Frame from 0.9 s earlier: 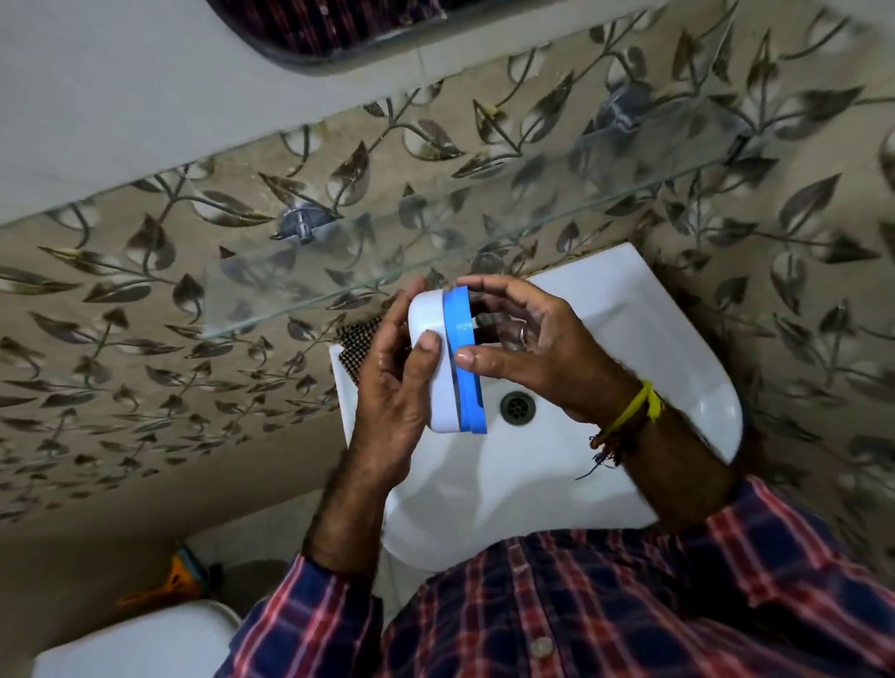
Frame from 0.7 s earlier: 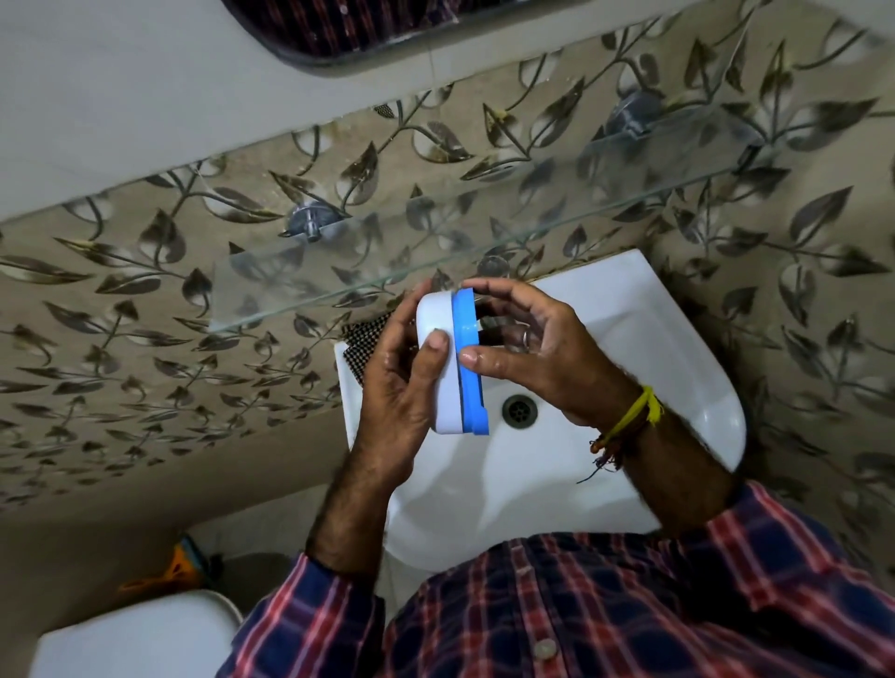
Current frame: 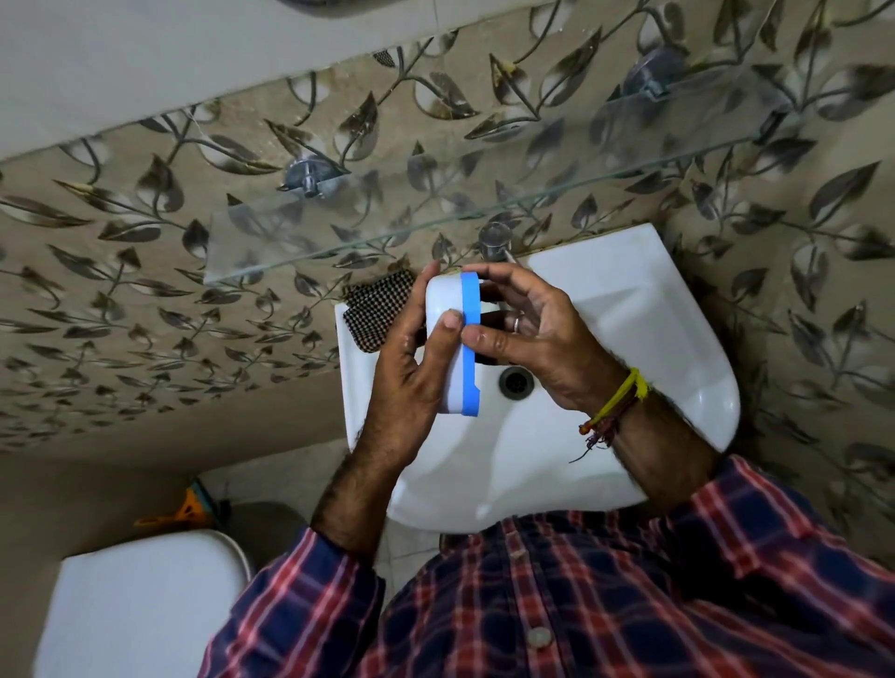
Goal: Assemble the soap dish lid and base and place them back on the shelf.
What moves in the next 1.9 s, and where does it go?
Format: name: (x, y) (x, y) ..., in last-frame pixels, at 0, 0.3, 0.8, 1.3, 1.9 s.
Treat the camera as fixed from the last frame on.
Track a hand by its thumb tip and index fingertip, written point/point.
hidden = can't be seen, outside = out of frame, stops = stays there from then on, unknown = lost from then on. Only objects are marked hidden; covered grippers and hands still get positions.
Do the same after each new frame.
white soap dish lid: (445, 340) (456, 291) (428, 173) (460, 155) (462, 157)
blue soap dish base: (470, 344) (479, 316) (449, 212) (465, 194) (467, 196)
left hand: (451, 311)/(436, 267) (478, 300)/(439, 229) (445, 232)/(416, 150) (463, 214)/(415, 132) (465, 208)/(379, 128)
right hand: (468, 332)/(467, 276) (475, 301)/(481, 247) (458, 207)/(480, 142) (507, 189)/(523, 133) (509, 188)/(525, 139)

